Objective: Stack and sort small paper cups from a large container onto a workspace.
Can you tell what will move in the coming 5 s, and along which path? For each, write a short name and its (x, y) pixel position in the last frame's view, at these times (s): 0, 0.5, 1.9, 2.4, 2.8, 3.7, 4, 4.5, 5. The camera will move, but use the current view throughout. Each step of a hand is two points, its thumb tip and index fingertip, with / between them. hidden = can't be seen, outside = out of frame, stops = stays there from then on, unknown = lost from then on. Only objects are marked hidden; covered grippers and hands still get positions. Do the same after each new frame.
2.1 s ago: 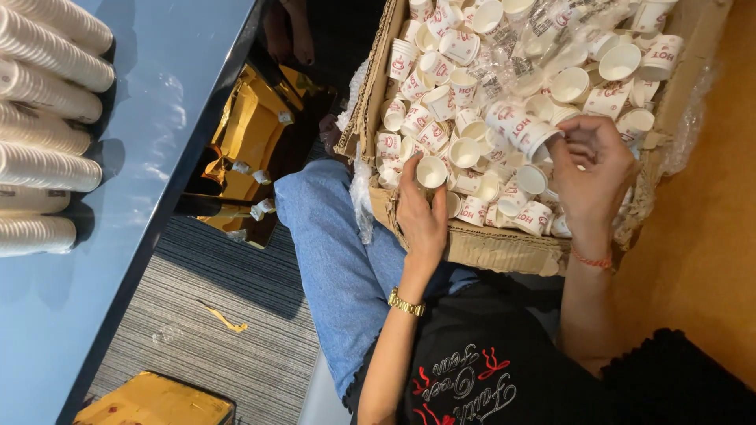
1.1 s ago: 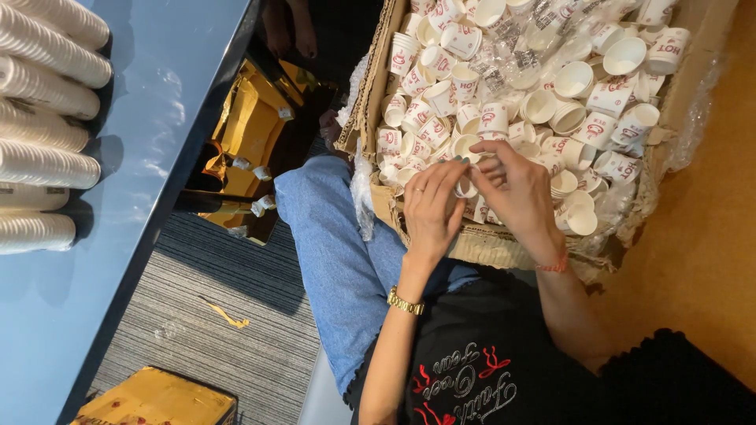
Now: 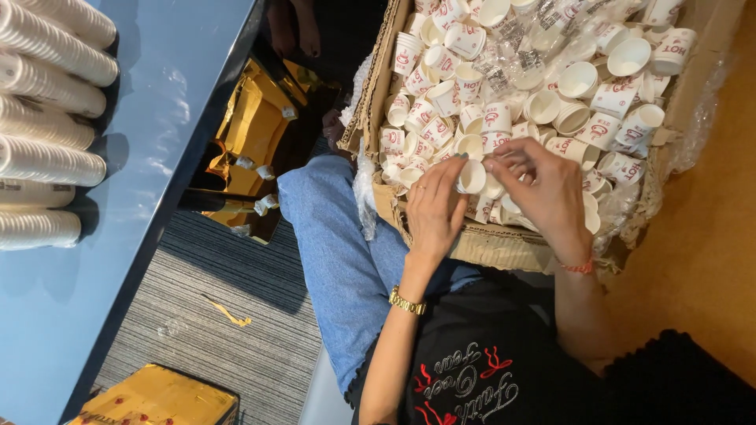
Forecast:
tall stack of white paper cups: (469, 177) (458, 173) (443, 170) (448, 173) (449, 176) (451, 179) (449, 176) (454, 178) (447, 176)
white paper cup with red print: hidden hidden hidden (486, 152) (457, 168) hidden hidden hidden hidden
white paper cup with red print: hidden hidden hidden (539, 111) (539, 111) (559, 121) (542, 140) (465, 169) hidden
left hand: (465, 197)/(459, 160) (461, 192)/(448, 155) (447, 188)/(432, 155) (451, 190)/(436, 154) (451, 192)/(443, 154) (457, 193)/(438, 161) (453, 193)/(437, 160) (457, 195)/(443, 158) (452, 191)/(435, 156)
right hand: (490, 165)/(501, 152) (522, 144)/(529, 130) (469, 171)/(473, 152) (474, 169)/(500, 164) (460, 181)/(468, 175) (531, 131)/(577, 101) (543, 130)/(570, 115) (471, 170)/(463, 138) (483, 194)/(489, 167)

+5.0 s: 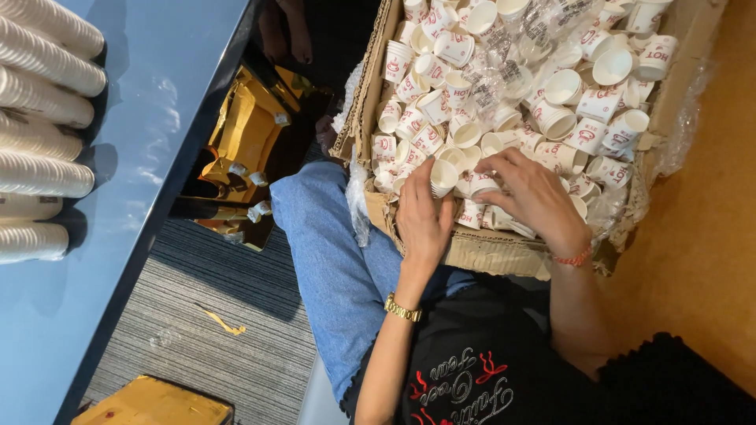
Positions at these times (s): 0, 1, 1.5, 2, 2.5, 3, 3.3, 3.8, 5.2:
white paper cup with red print: hidden hidden hidden hidden (499, 143) (488, 150) (462, 163) hidden hidden
left hand: (446, 193)/(429, 158) (454, 203)/(455, 165) (441, 190)/(418, 160) (446, 200)/(441, 158) (439, 190)/(415, 159) (437, 198)/(428, 156) (443, 199)/(439, 158) (438, 197)/(421, 157) (438, 197)/(423, 154)
right hand: (478, 196)/(483, 168) (473, 169)/(480, 149) (477, 188)/(487, 148) (487, 166)/(487, 137) (454, 181)/(451, 146) (476, 162)/(511, 133) (465, 168)/(472, 140) (459, 161)/(455, 142) (473, 149)/(469, 132)

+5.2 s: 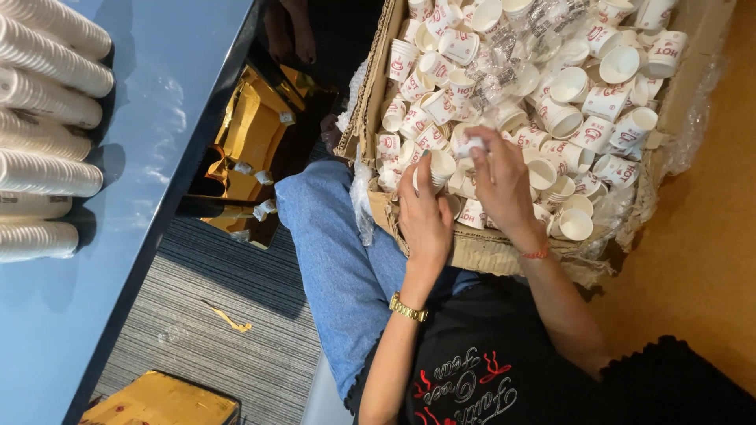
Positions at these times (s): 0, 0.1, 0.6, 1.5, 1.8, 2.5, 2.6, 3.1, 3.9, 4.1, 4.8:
tall stack of white paper cups: (438, 169) (440, 170) (444, 172) (442, 170) (440, 172) (449, 178) (447, 182) (454, 186) (443, 173) (427, 168) (405, 170)
left hand: (439, 198)/(424, 154) (443, 198)/(432, 154) (443, 199)/(435, 156) (440, 200)/(432, 154) (439, 200)/(428, 155) (445, 206)/(444, 158) (445, 208)/(448, 158) (447, 208)/(458, 167) (438, 201)/(420, 161) (432, 188)/(391, 160) (427, 186)/(379, 171)
right hand: (475, 149)/(471, 133) (482, 146)/(481, 123) (482, 155)/(497, 123) (462, 202)/(475, 162) (472, 197)/(476, 161) (492, 203)/(472, 179) (487, 213)/(466, 187) (474, 186)/(488, 124) (473, 170)/(473, 159) (472, 168)/(460, 155) (450, 180)/(466, 150)

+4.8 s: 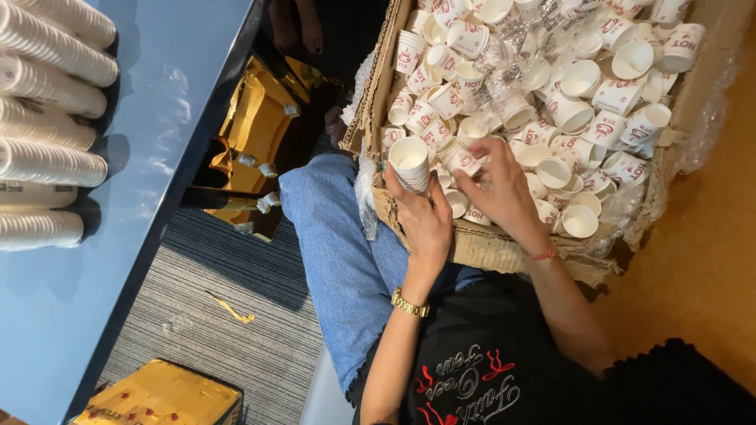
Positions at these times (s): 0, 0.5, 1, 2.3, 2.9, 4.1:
tall stack of white paper cups: (411, 164) (430, 164) (462, 165) (446, 164) (436, 165) (463, 182)
white paper cup with red print: (468, 161) (486, 155) (510, 146) hidden hidden hidden
left hand: (433, 180)/(385, 164) (441, 185)/(406, 159) (447, 199)/(438, 154) (439, 195)/(420, 156) (436, 188)/(407, 158) (446, 200)/(439, 165)
right hand: (456, 175)/(473, 145) (481, 169)/(498, 163) (502, 154)/(504, 156) (469, 166)/(470, 154) (465, 199)/(462, 178) (491, 171)/(490, 142)

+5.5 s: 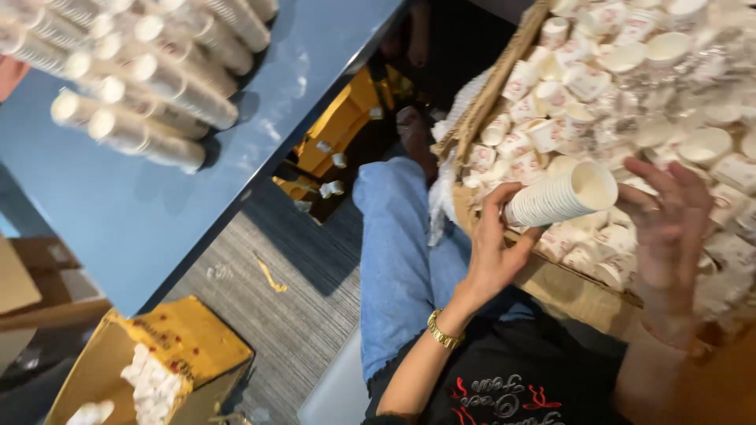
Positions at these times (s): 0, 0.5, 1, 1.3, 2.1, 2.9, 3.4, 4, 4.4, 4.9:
tall stack of white paper cups: (558, 196) (201, 203) (193, 161) (205, 136) stops
left hand: (530, 225)/(506, 182) (235, 228)/(197, 222) (197, 165)/(141, 153) (207, 165)/(156, 156) (222, 169)/(198, 151) (202, 140)/(201, 125) (219, 131)/(224, 108) (218, 128)/(211, 87) (177, 160)/(164, 138) (358, 240)/(361, 230)
right hand: (661, 225)/(665, 166) (623, 191)/(644, 157) (618, 188)/(638, 153) (614, 185)/(642, 148) (614, 189)/(640, 169) (625, 182)/(655, 147) (643, 186)/(656, 151) (644, 187)/(659, 152) (635, 209)/(642, 179) (564, 205)/(574, 179)

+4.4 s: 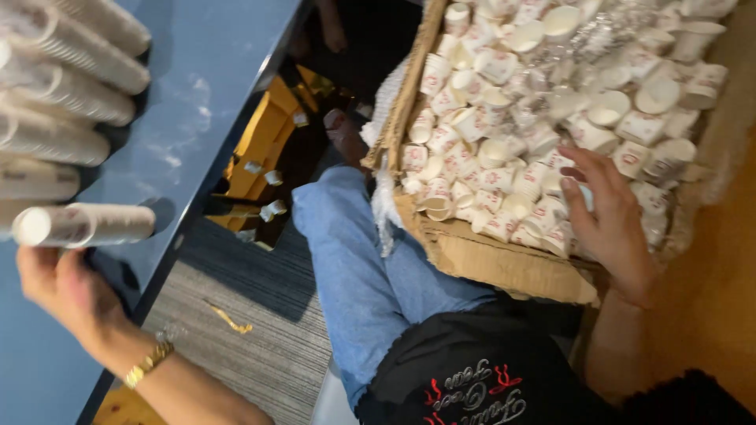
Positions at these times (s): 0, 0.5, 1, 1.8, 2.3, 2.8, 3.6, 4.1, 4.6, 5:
short stack of white paper cups: hidden hidden (473, 209) (468, 205) (481, 207) (475, 203) (489, 222) (44, 227) (22, 198) (46, 205)
left hand: (71, 243)/(47, 223) (305, 273)/(305, 264) (485, 220)/(464, 181) (478, 215)/(466, 177) (492, 217)/(478, 183) (488, 215)/(468, 176) (496, 246)/(474, 189) (74, 232)/(32, 238) (42, 194)/outside (29, 226)/(35, 262)
right hand: (564, 180)/(564, 149) (501, 184)/(505, 156) (504, 186)/(520, 148) (514, 190)/(514, 178) (511, 191)/(513, 180) (581, 183)/(584, 168) (500, 212)/(516, 177) (547, 163)/(569, 131) (550, 158)/(573, 133) (580, 162)/(600, 145)

